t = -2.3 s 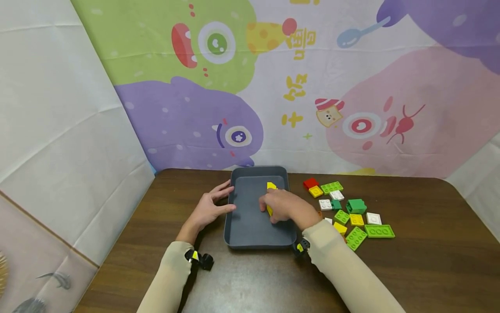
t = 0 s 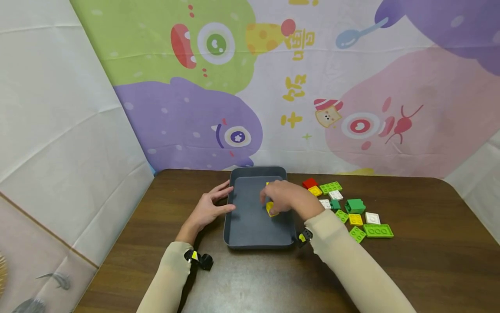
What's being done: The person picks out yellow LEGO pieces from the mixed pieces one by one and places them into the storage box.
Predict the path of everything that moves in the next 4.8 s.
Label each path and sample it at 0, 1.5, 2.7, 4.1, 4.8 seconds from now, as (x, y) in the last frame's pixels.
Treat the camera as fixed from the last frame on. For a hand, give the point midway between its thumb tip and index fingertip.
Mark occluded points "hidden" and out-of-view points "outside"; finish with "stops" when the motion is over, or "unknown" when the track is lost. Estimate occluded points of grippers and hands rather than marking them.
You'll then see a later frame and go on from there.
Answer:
right hand: (263, 206) (264, 192) (268, 185) (279, 184) (288, 180)

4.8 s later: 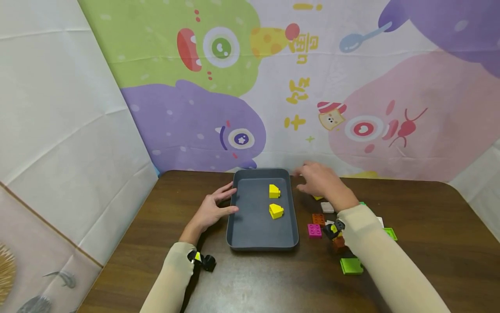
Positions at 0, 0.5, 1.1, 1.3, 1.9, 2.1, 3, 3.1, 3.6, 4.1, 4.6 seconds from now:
right hand: (291, 182) (297, 181) (302, 188) (302, 189) (304, 193) (304, 194) (304, 197) stops

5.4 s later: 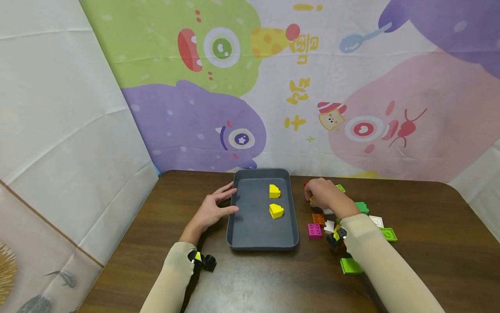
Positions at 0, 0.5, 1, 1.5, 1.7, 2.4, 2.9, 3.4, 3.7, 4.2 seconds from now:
flat square yellow LEGO piece: (312, 197) (313, 197) (313, 196) (312, 191) (312, 189) (312, 186) (311, 182) (307, 184) (305, 184) (298, 183)
right hand: (305, 201) (306, 201) (305, 199) (305, 194) (305, 193) (305, 190) (303, 185) (300, 189) (297, 188) (291, 187)

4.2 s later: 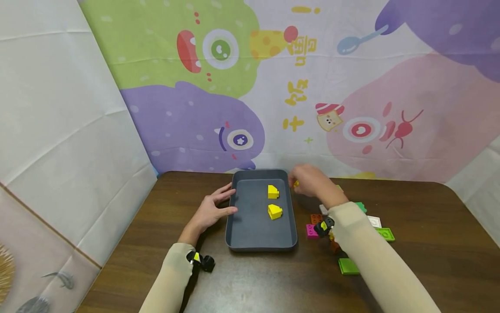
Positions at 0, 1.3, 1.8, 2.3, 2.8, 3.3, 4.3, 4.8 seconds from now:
flat square yellow LEGO piece: (297, 183) (275, 189) (268, 189) (262, 189) (258, 188) (254, 186) (254, 195) (255, 199)
right hand: (290, 187) (269, 193) (261, 193) (255, 195) (250, 193) (247, 190) (249, 199) (249, 202)

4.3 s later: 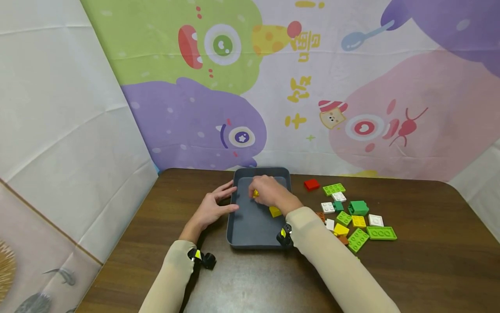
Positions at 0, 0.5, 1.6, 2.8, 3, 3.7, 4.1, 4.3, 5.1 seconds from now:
right hand: (250, 197) (251, 200) (250, 203) (251, 199) (250, 197) (250, 195) (253, 198) (254, 200) (261, 209)

